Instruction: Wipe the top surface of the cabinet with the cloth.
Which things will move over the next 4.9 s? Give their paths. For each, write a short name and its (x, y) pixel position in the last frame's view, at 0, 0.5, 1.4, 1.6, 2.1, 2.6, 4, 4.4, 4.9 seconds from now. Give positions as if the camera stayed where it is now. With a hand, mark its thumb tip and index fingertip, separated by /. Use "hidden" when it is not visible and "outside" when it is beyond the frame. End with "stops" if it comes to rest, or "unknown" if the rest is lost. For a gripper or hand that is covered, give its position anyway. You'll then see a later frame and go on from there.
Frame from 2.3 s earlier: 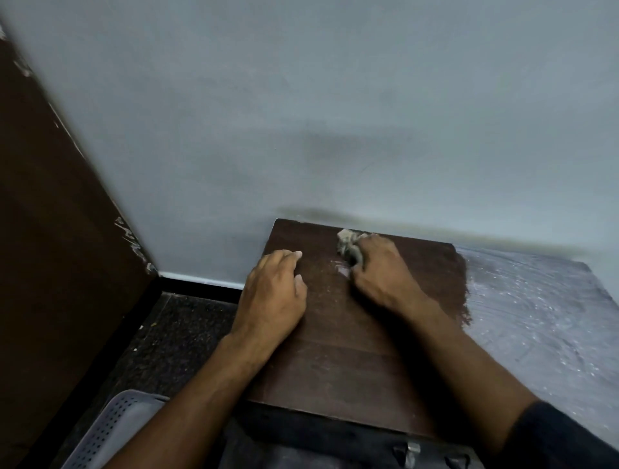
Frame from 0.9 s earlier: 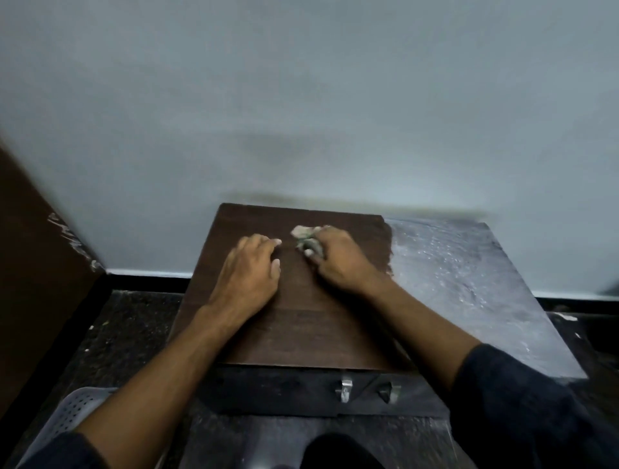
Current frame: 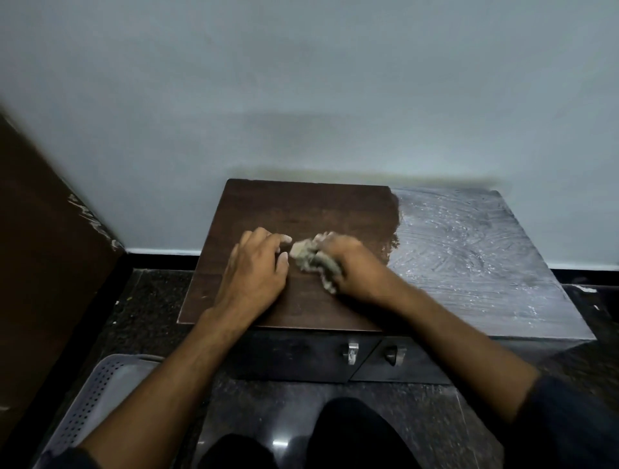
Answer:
crumpled grey-beige cloth: (315, 260) (294, 292) (264, 228) (230, 255) (238, 201) (219, 198) (393, 300) (422, 295) (404, 251)
left hand: (285, 252)/(289, 237) (275, 249)/(278, 238) (217, 227)/(218, 226) (208, 226)/(209, 220) (208, 219)/(212, 215) (180, 244)/(159, 225) (327, 298)/(348, 290) (357, 309)/(378, 304) (364, 285)/(376, 267)
right hand: (323, 264)/(320, 262) (299, 299)/(288, 290) (265, 231)/(261, 226) (226, 257)/(227, 257) (243, 212)/(237, 199) (221, 201)/(214, 192) (402, 323)/(391, 290) (432, 312)/(423, 286) (413, 264)/(410, 257)

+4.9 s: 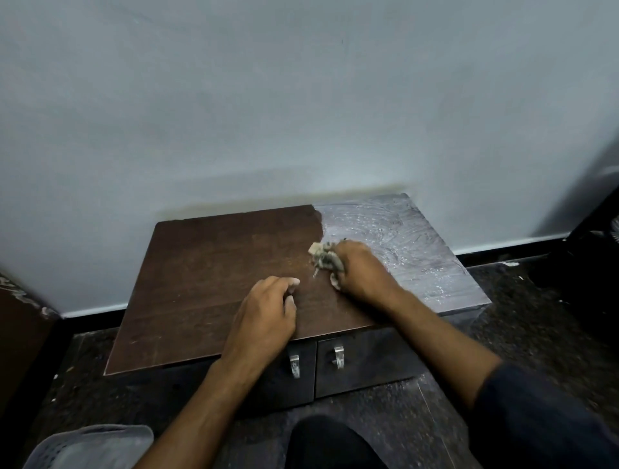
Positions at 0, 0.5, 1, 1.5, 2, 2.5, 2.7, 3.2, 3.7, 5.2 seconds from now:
crumpled grey-beige cloth: (326, 259) (322, 240) (322, 262) (317, 233) (316, 213) (297, 253) (308, 218) (299, 212) (326, 249) (422, 239)
left hand: (290, 297)/(299, 278) (288, 278)/(290, 259) (288, 270)/(294, 254) (299, 235)/(302, 227) (302, 222)/(303, 228) (279, 222)/(288, 224) (270, 257)/(278, 247) (269, 274)/(266, 245) (287, 270)/(291, 262) (401, 276)/(387, 254)
right hand: (336, 269)/(332, 263) (331, 248)/(326, 242) (326, 266)/(319, 264) (324, 242)/(317, 230) (322, 219)/(319, 213) (298, 259)/(295, 254) (311, 220)/(309, 222) (303, 218)/(301, 216) (332, 253)/(329, 248) (429, 246)/(428, 241)

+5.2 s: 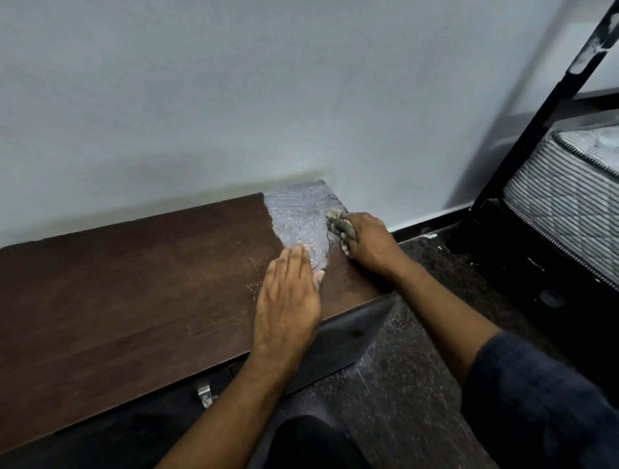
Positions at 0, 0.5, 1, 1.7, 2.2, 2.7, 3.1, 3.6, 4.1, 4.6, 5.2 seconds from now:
crumpled grey-beige cloth: (339, 227) (358, 253) (332, 281) (319, 219) (291, 214) (275, 237) (259, 209) (258, 194) (252, 215) (290, 187) (306, 187)
left hand: (317, 274)/(301, 250) (313, 272)/(296, 252) (307, 273)/(294, 252) (263, 255)/(269, 239) (259, 241)/(263, 225) (261, 233)/(263, 213) (257, 224)/(256, 203) (249, 218)/(248, 199) (234, 223)/(235, 205) (280, 216)/(281, 201) (269, 217)/(269, 203)
right hand: (347, 234)/(347, 228) (364, 264)/(363, 246) (341, 291)/(335, 277) (325, 222)/(323, 224) (295, 215)/(292, 209) (273, 239)/(263, 238) (268, 217)/(259, 212) (265, 197)/(263, 197) (256, 225)/(252, 219) (296, 191)/(297, 190) (311, 192)/(313, 190)

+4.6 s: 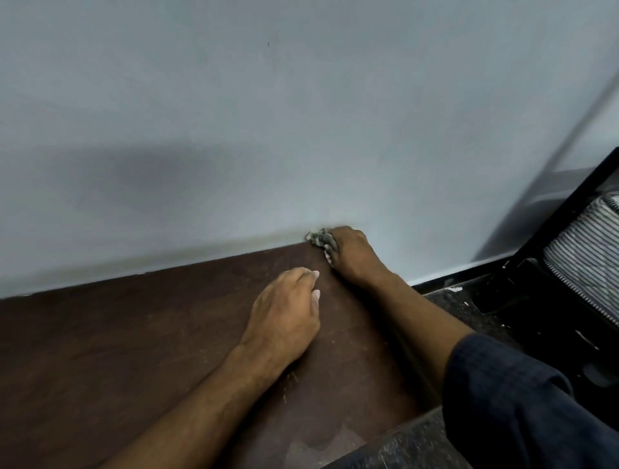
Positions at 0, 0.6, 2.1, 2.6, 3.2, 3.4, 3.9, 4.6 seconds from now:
crumpled grey-beige cloth: (322, 242) (340, 243) (362, 363) (373, 341) (353, 262) (328, 277) (333, 248) (351, 286)
left hand: (319, 286)/(319, 265) (307, 289)/(306, 268) (353, 350)/(348, 324) (356, 347)/(353, 325) (336, 314)/(330, 286) (333, 302)/(328, 276) (322, 301)/(315, 276) (319, 322)/(315, 294)
right hand: (330, 247)/(330, 245) (346, 249)/(347, 246) (361, 377)/(350, 360) (381, 351)/(366, 332) (358, 272)/(353, 256) (336, 286)/(326, 271) (337, 259)/(337, 259) (357, 295)/(350, 279)

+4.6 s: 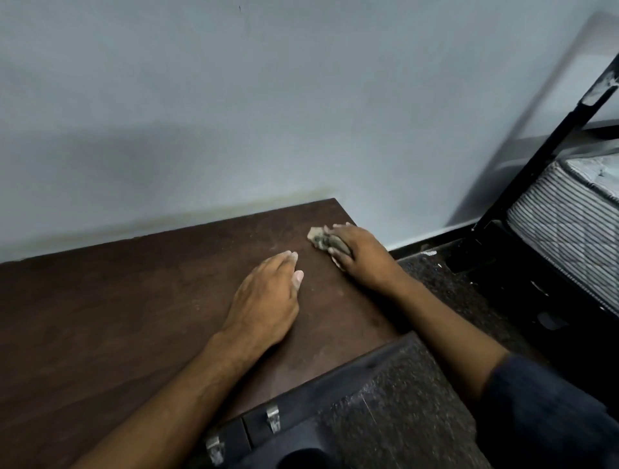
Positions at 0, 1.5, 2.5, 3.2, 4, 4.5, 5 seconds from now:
crumpled grey-beige cloth: (328, 242) (251, 261) (229, 260) (294, 346) (364, 301) (321, 233) (366, 289)
left hand: (298, 270)/(294, 248) (238, 267)/(233, 250) (215, 249)/(209, 232) (286, 272)/(286, 257) (289, 304)/(287, 279) (292, 312)/(287, 285) (230, 348)/(228, 315)
right hand: (333, 250)/(327, 237) (249, 275)/(248, 259) (229, 272)/(225, 263) (299, 355)/(280, 332) (368, 319)/(362, 293) (324, 242)/(317, 238) (368, 311)/(361, 290)

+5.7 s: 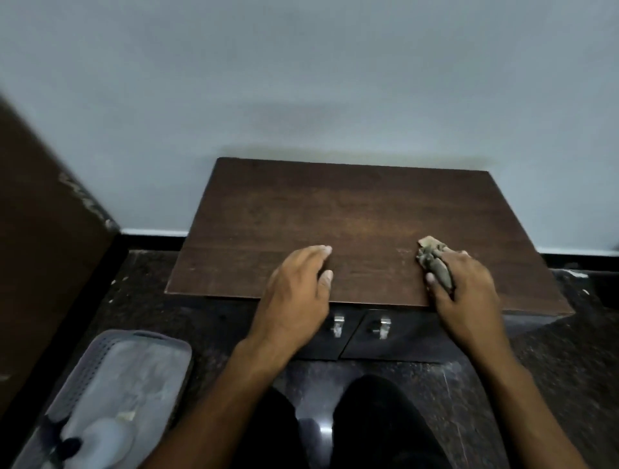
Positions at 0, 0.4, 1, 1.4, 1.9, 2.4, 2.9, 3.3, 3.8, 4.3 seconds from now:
crumpled grey-beige cloth: (434, 262) (213, 258) (195, 275) (168, 275) (187, 262) (204, 215) (193, 198) (224, 254) (334, 212) (348, 176)
left hand: (327, 271)/(326, 246) (201, 295)/(202, 268) (164, 288)/(162, 262) (144, 280)/(143, 256) (164, 267)/(158, 251) (180, 208)/(176, 200) (166, 226)/(166, 204) (169, 266)/(184, 231) (236, 261)/(251, 236) (274, 224)/(283, 203)
right hand: (431, 277)/(431, 259) (213, 279)/(213, 254) (211, 293)/(196, 276) (178, 287)/(166, 285) (190, 274)/(170, 265) (214, 226)/(208, 224) (198, 209)/(189, 200) (233, 262)/(219, 252) (344, 226)/(335, 221) (351, 185)/(350, 183)

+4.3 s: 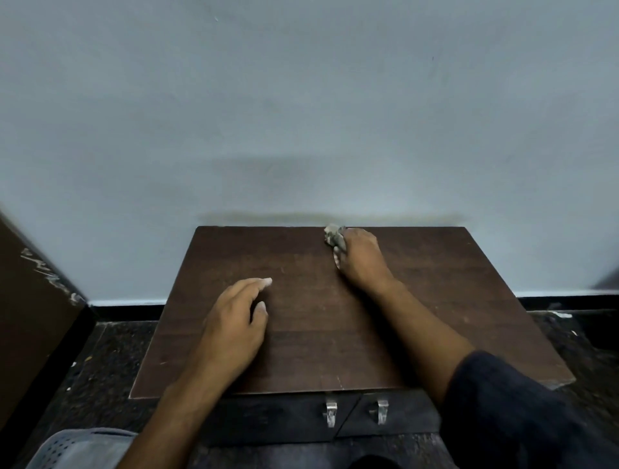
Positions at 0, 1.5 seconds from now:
crumpled grey-beige cloth: (335, 240) (504, 324)
left hand: (260, 302)/(270, 278) (431, 359)/(435, 330)
right hand: (339, 250)/(337, 247) (516, 345)/(501, 323)

